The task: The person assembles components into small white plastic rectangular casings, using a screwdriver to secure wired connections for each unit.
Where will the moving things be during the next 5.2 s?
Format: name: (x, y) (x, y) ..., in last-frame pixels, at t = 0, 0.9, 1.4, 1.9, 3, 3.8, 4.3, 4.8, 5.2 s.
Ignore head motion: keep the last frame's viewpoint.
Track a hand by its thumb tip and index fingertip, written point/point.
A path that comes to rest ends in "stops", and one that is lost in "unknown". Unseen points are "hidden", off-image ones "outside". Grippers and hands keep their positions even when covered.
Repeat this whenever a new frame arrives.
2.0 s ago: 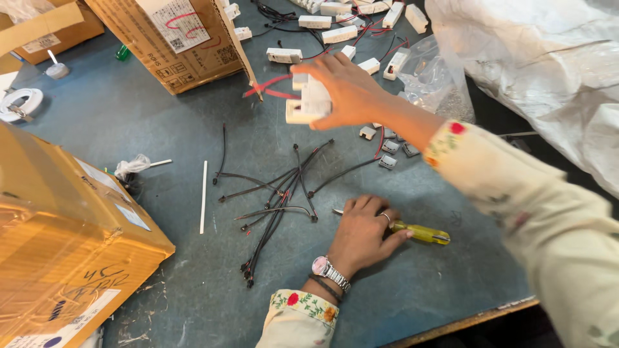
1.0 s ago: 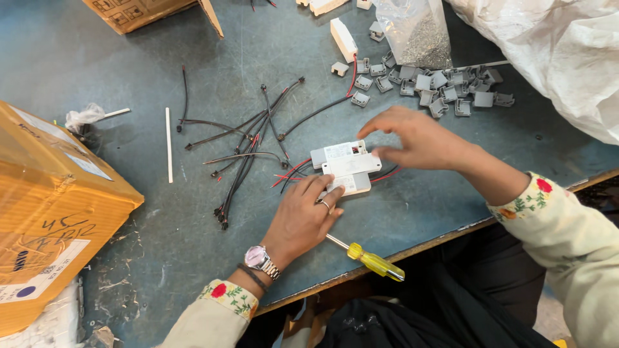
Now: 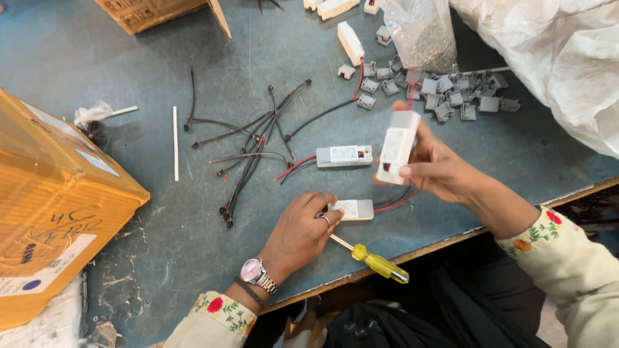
white casing with grey cap: (398, 147) (364, 184) stops
white casing with grey cap: (344, 156) (344, 156) (379, 94) (389, 117) (356, 167) stops
white casing with grey cap: (350, 43) (350, 43) (350, 43) (350, 43) (337, 43) (346, 158) (355, 150) stops
left hand: (329, 228)/(340, 214) (346, 217)/(344, 211) (348, 219)/(344, 213) (347, 215)/(347, 207) (359, 217)/(368, 180) (364, 223)/(367, 171) (373, 218)/(374, 165) stops
right hand: (404, 173)/(394, 109) (384, 133)/(373, 125) (372, 85)/(369, 74) (404, 128)/(393, 108) (341, 45)/(343, 18) (352, 149)/(349, 145) (340, 22)/(350, 23) unknown

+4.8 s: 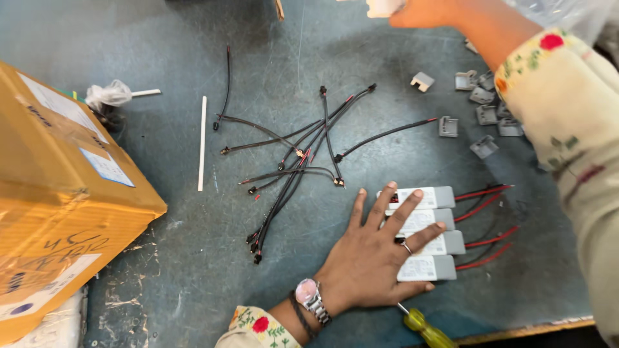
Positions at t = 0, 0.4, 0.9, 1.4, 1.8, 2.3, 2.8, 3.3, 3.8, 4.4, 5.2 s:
white casing with grey cap: (421, 269) (421, 269) (421, 269) (421, 269) (421, 269) (443, 263) (448, 266) (434, 267) stops
white casing with grey cap: (429, 244) (429, 244) (429, 244) (429, 244) (429, 244) (438, 240) (444, 243) (434, 244) stops
white casing with grey cap: (420, 199) (420, 199) (420, 199) (420, 199) (420, 199) (411, 202) stops
white casing with grey cap: hidden (556, 72) (411, 179) (401, 174) (410, 176) (394, 185) (392, 187) (400, 185) stops
white casing with grey cap: hidden (582, 59) (432, 162) (408, 147) (410, 156) (386, 167) (380, 170) (387, 166) stops
black connector cable: (292, 171) (292, 171) (292, 171) (292, 171) (292, 171) (292, 171) (292, 171) (292, 171) (292, 171) (302, 168) (384, 173)
left hand: (429, 290)/(442, 226) (431, 292)/(442, 222) (420, 200)/(459, 164) (408, 183)/(409, 149) (425, 211)/(406, 148) (470, 277)/(442, 195) (477, 270)/(440, 195) (301, 167)/(299, 150) (257, 173)/(254, 163) (315, 169)/(298, 176) (368, 203)/(367, 191)

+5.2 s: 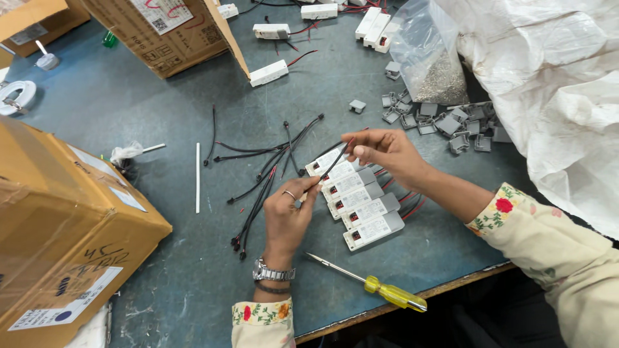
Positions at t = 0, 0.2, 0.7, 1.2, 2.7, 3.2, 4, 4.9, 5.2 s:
yellow-handled screwdriver: (375, 286) (375, 286) (375, 286) (375, 286) (333, 269) (354, 99) (329, 114) (324, 118) (323, 115)
black connector cable: (331, 166) (334, 173) (320, 180) (293, 187) (271, 172) (278, 169) hidden hidden hidden
left hand: (318, 187)/(316, 178) (326, 188)/(325, 176) (325, 182)/(321, 174) (304, 177)/(300, 170) (296, 173)/(291, 174) (304, 172)/(299, 174) stops
right hand: (357, 151)/(345, 140) (352, 159)/(344, 155) (347, 169)/(341, 149) (339, 188)/(328, 165) (355, 295)/(324, 288) (353, 127)/(372, 67) (327, 136)/(324, 85) (328, 141)/(319, 89) (323, 134)/(325, 77)

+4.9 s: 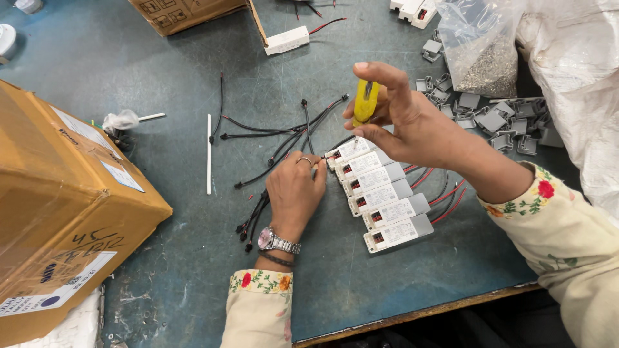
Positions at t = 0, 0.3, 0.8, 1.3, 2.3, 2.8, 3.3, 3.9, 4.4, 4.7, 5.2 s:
yellow-handled screwdriver: (364, 108) (362, 104) (357, 102) (352, 90) (346, 102) (351, 112) (344, 117) (354, 101) (352, 104) (356, 101) (351, 107)
left hand: (322, 163)/(316, 163) (323, 164)/(317, 164) (322, 164)/(317, 165) (323, 165)/(318, 164) (323, 165)/(318, 165) (322, 162)/(317, 163) (326, 164)/(321, 162) (324, 167)/(319, 166) (304, 137)/(313, 132) (265, 160)/(268, 151) (272, 181)/(271, 170)
right hand: (358, 133)/(360, 71) (352, 125)/(370, 55) (353, 119)/(357, 60) (350, 106)/(366, 38) (348, 117)/(350, 54) (348, 125)/(351, 75) (343, 132)/(343, 80) (352, 115)/(354, 61) (348, 118)/(352, 62) (350, 118)/(356, 60) (348, 121)/(350, 68)

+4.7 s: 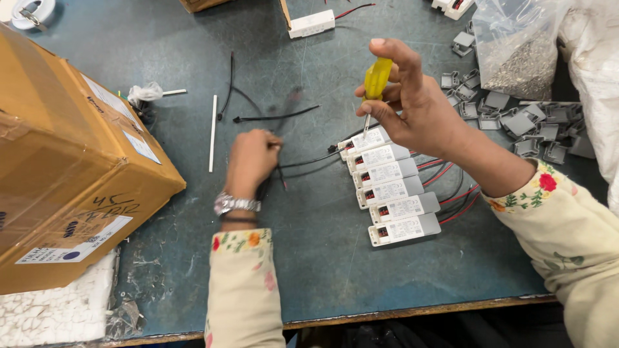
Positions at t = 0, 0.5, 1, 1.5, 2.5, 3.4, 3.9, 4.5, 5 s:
yellow-handled screwdriver: (373, 90) (368, 95) (371, 93) (376, 91) (375, 106) (366, 123) (369, 135) (385, 113) (382, 115)
black connector cable: hidden (286, 160) (293, 127) (326, 168) (325, 172) (330, 168) (331, 168) (329, 174) (281, 196)
left hand: (281, 144)/(284, 136) (286, 166)/(285, 154) (296, 132)/(291, 127) (334, 168)/(330, 162) (336, 169)/(331, 168) (335, 169)/(330, 168) (339, 169)/(334, 166) (322, 172)/(318, 170) (265, 143)/(268, 136)
right hand: (367, 107)/(377, 48) (364, 111)/(370, 56) (364, 108)/(374, 50) (367, 107)/(380, 47) (369, 124)/(379, 64) (364, 141)/(368, 92) (361, 156)/(367, 116) (379, 132)/(392, 76) (377, 135)/(385, 83)

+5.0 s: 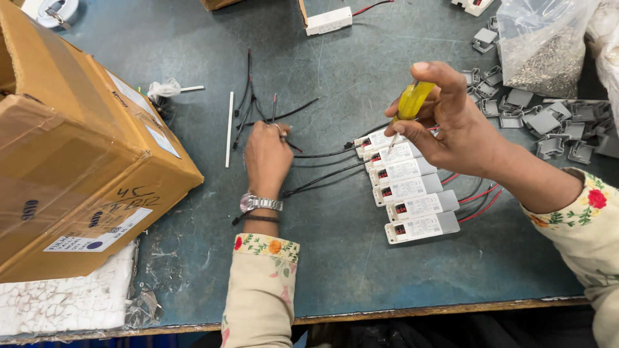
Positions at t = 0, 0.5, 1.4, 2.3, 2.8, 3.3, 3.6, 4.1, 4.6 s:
yellow-handled screwdriver: (406, 109) (408, 111) (413, 107) (405, 128) (403, 130) (407, 153) (411, 155) (413, 134) (418, 122)
black connector cable: (280, 138) (325, 130) (366, 175) (365, 177) (364, 177) (366, 178) (368, 178) (332, 189) (332, 189)
black connector cable: (244, 118) (244, 118) (244, 118) (244, 118) (244, 118) (244, 118) (244, 118) (280, 111) (310, 78)
black connector cable: (283, 115) (283, 115) (283, 115) (283, 115) (283, 115) (283, 115) (283, 115) (292, 115) (297, 113)
left hand: (284, 137)/(288, 130) (325, 140)/(324, 135) (365, 183)/(361, 181) (364, 184)/(359, 182) (363, 183)/(359, 183) (366, 181)/(362, 180) (367, 182)/(364, 181) (303, 123)/(299, 119) (316, 85)/(313, 79)
right hand: (400, 130)/(412, 76) (401, 130)/(416, 75) (403, 128)/(426, 70) (397, 152)/(411, 92) (396, 155)/(407, 100) (395, 172)/(407, 136) (397, 175)/(410, 141) (405, 154)/(424, 102) (407, 144)/(429, 86)

